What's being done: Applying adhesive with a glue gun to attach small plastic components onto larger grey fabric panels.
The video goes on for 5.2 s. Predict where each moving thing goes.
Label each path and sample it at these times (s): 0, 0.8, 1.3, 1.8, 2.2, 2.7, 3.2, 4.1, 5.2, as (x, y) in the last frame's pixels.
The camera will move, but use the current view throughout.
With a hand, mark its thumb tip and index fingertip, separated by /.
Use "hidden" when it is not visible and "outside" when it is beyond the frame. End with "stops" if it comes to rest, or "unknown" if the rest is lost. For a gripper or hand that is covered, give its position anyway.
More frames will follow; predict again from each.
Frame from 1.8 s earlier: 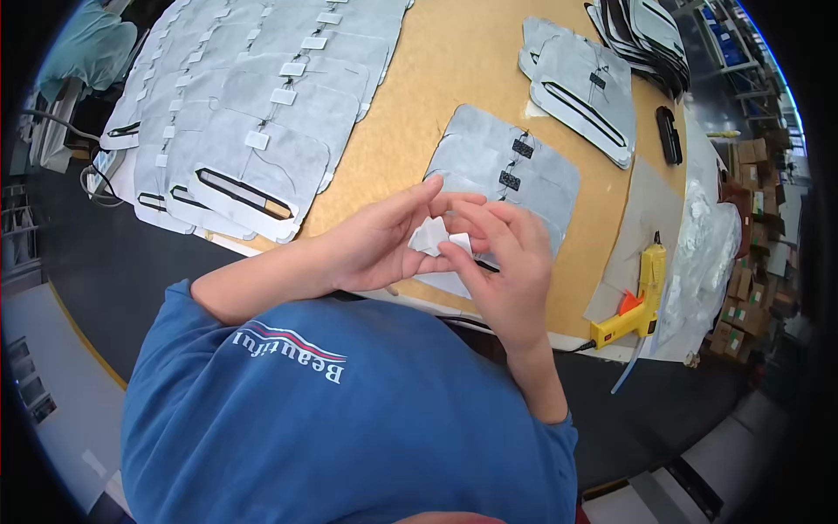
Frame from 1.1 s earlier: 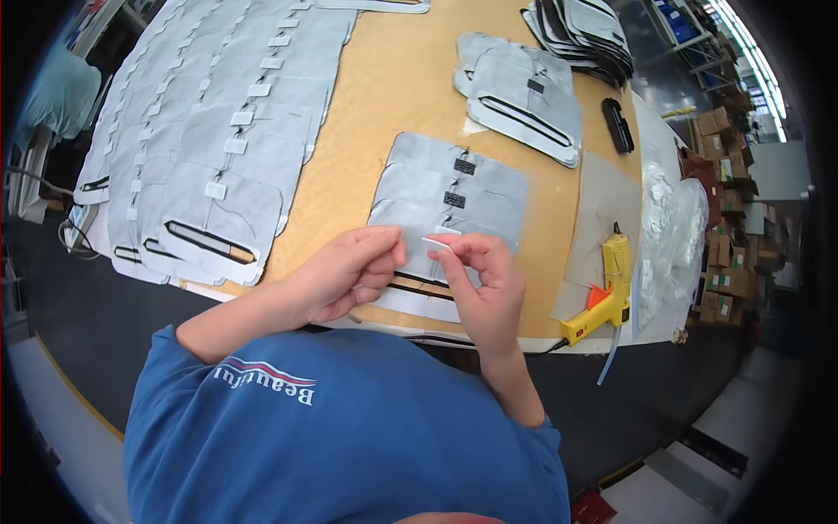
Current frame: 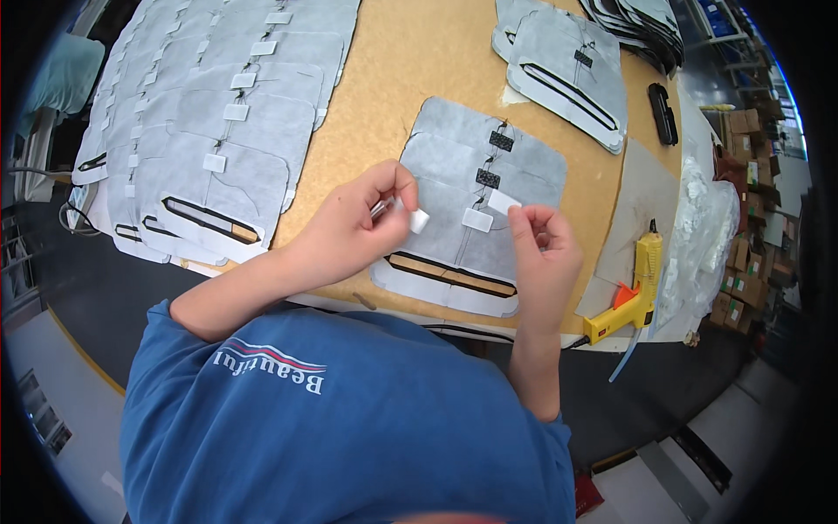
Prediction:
small white rectangular patch: (503, 203) (490, 177) stops
bunch of small white patches: (414, 219) hidden hidden hidden hidden hidden (270, 60) (183, 82) hidden
grey slotted fabric panel with white patch: (216, 196) (216, 196) (216, 196) (216, 196) (216, 196) (216, 196) (216, 196) (204, 178) (210, 185)
left hand: (404, 217)/(406, 212) (450, 191)/(478, 178) (444, 195)/(482, 181) (447, 191)/(483, 172) (445, 196)/(475, 182) (455, 194)/(475, 177) (263, 12)/(299, 3) (164, 25)/(200, 4) (426, 181)/(427, 207)
right hand: (514, 211)/(517, 218) (498, 186)/(504, 189) (483, 224)/(498, 185) (481, 219)/(499, 180) (479, 222)/(493, 187) (484, 217)/(502, 179) (595, 204)/(578, 186) (285, 219)/(263, 214) (610, 297)/(616, 326)

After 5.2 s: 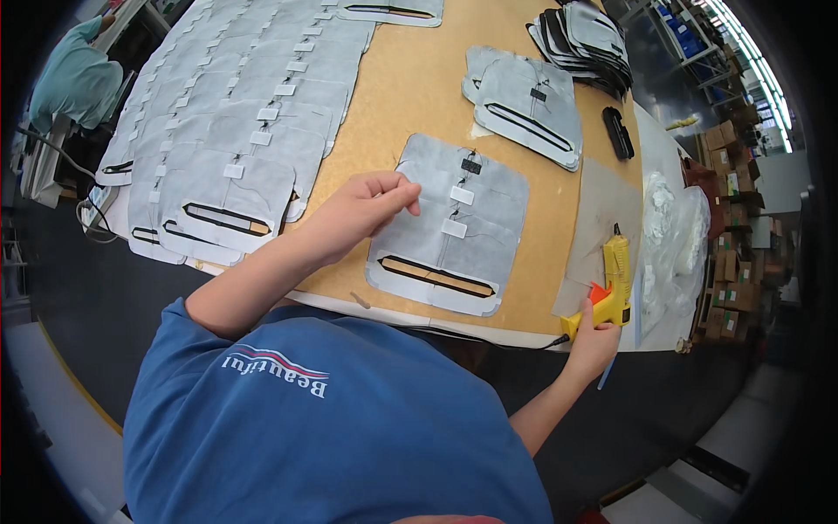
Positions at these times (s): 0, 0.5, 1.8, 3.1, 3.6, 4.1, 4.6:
yellow hot glue gun: (613, 286) (623, 282) (525, 193) (536, 202) (526, 196) (534, 203) (527, 199)
left hand: (411, 192)/(412, 214) (424, 195)/(434, 173) (417, 179)/(423, 149) stops
right hand: (587, 302)/(597, 331) (596, 312)/(603, 307) (531, 260)/(529, 237) (539, 268)/(539, 242) (532, 262)/(534, 235) (541, 267)/(538, 244) (533, 264)/(533, 238)

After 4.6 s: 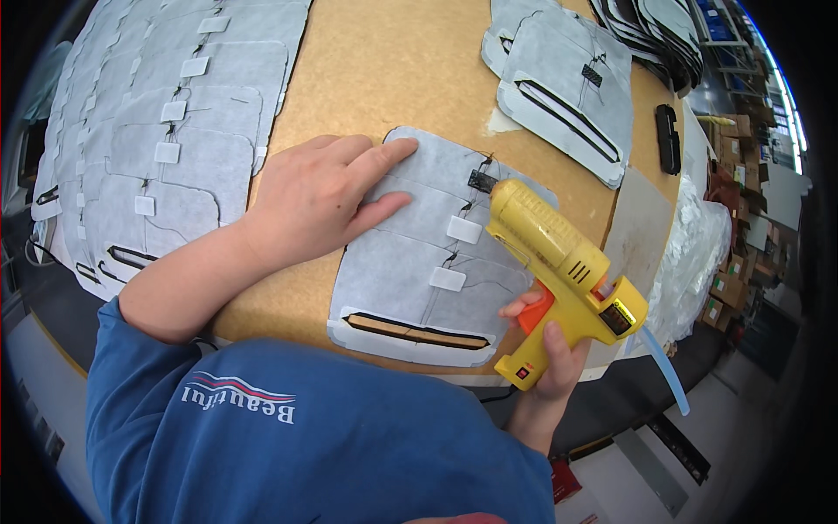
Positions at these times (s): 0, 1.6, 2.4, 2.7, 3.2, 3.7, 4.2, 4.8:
yellow hot glue gun: (560, 265) (566, 262) (560, 260) (564, 274) (563, 272) (559, 279) (622, 304) (617, 317)
bunch of small white patches: hidden hidden hidden hidden (262, 112) (146, 63) (39, 119) (44, 119)
grey slotted fabric panel with white patch: (153, 228) (153, 228) (153, 228) (153, 228) (153, 228) (139, 198) (129, 172) (73, 311)
right hand: (544, 326)/(549, 280) (555, 322)/(546, 286) (546, 322)/(548, 276) (546, 336)/(554, 290) (554, 325)/(549, 289) (550, 331)/(545, 294) (620, 335)/(612, 303) (567, 340)/(573, 310)

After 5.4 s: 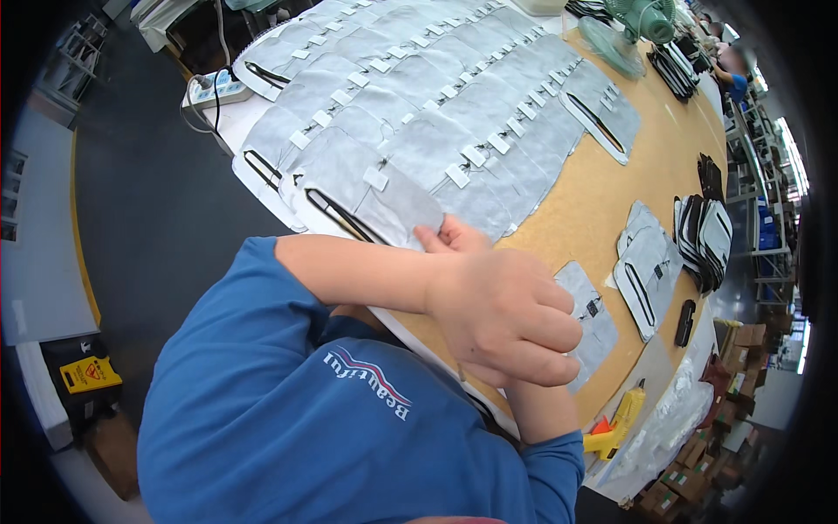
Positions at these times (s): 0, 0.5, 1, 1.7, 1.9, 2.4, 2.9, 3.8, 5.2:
small white rectangular patch: hidden hidden (525, 328) (539, 348) (551, 353) (589, 302) stops
bunch of small white patches: (495, 214) (471, 294) (510, 345) (526, 361) (531, 341) hidden hidden hidden hidden
stack of three overlapping grey fabric panels: (587, 327) (587, 327) (587, 327) (587, 327) (587, 327) (587, 327) (587, 327) (587, 327) (552, 343)
grey slotted fabric panel with white patch: (367, 196) (414, 197) stops
left hand: (521, 369)/(555, 361) (480, 283)/(517, 291) (526, 337)/(557, 325) (540, 352)/(570, 342) (556, 314)/(568, 334) (587, 297)/(592, 291) (571, 303)/(581, 300) (567, 304)/(586, 306) (574, 260)/(551, 256)
right hand: (414, 236)/(418, 240) (525, 255)/(532, 263) (538, 369)/(552, 368) (543, 363)/(555, 356) (556, 366)/(563, 363) (593, 308)/(590, 314) (592, 311)/(590, 317) (575, 329)/(596, 314) (583, 327)/(603, 310)

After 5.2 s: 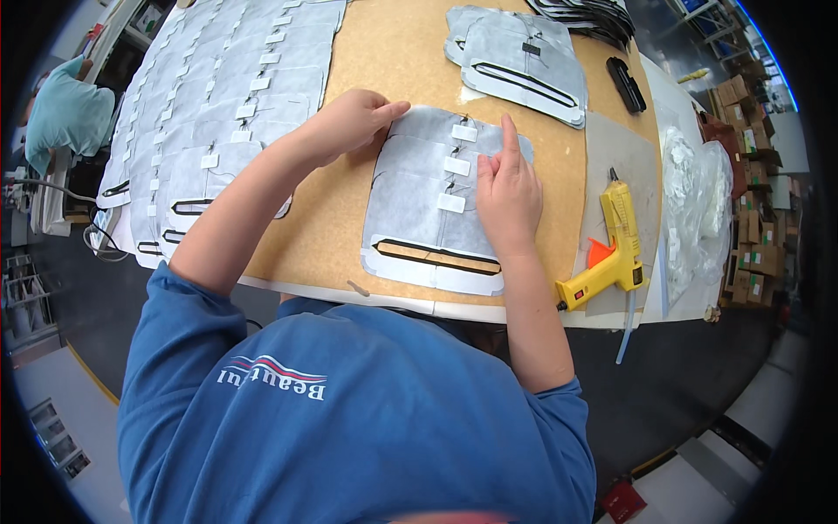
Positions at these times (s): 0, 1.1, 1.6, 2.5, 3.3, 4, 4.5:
yellow hot glue gun: (619, 238) (619, 238) (619, 238) (619, 238) (620, 244) (629, 239) (644, 232)
small white rectangular patch: (457, 166) outside outside hidden hidden hidden hidden
small white rectangular patch: (465, 132) outside outside hidden hidden hidden hidden
stack of three overlapping grey fabric panels: (443, 199) (343, 13) stops
grey slotted fabric panel with black component: (524, 68) (524, 68) (524, 68) (528, 65) (419, 217) (427, 223) (432, 227)
left hand: (404, 106)/(391, 122) (311, 9)/(306, 13) outside (495, 28)/(491, 23) (361, 162)/(371, 167) (364, 176)/(371, 172) (367, 181)/(373, 171)
right hand: (481, 160)/(490, 128) (512, 170)/(512, 149) (488, 166)/(488, 155) (466, 179)/(472, 179) (588, 265)/(605, 292) (596, 258)/(616, 280) (614, 251)/(635, 272)

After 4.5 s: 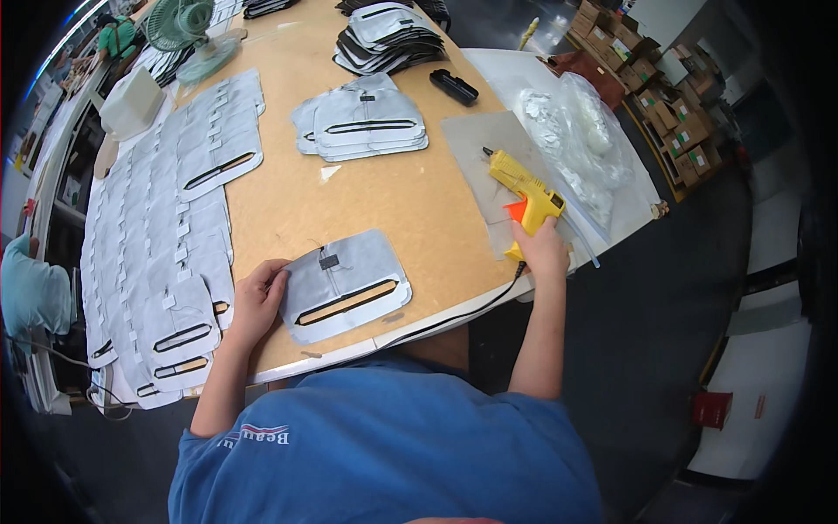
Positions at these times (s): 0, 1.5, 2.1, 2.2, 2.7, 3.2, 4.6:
grey slotted fabric panel with black component: (343, 286) (308, 262) (301, 257) (301, 257) (307, 230) (306, 227) (316, 224)
grey slotted fabric panel with black component: (369, 115) (297, 171) (329, 316) (334, 305) (332, 274) stops
left hand: (285, 274)/(287, 266) (255, 257)/(294, 269) (292, 315)/(295, 314) (292, 308)/(284, 311) (286, 276)/(285, 268) (288, 282)/(286, 272) (281, 276)/(281, 277)
right hand: (514, 223)/(547, 227) (363, 174)/(351, 160) (383, 277)/(387, 260) (381, 268)/(389, 259) (376, 234)/(384, 225) (365, 230)/(358, 219) (371, 148)/(371, 133)

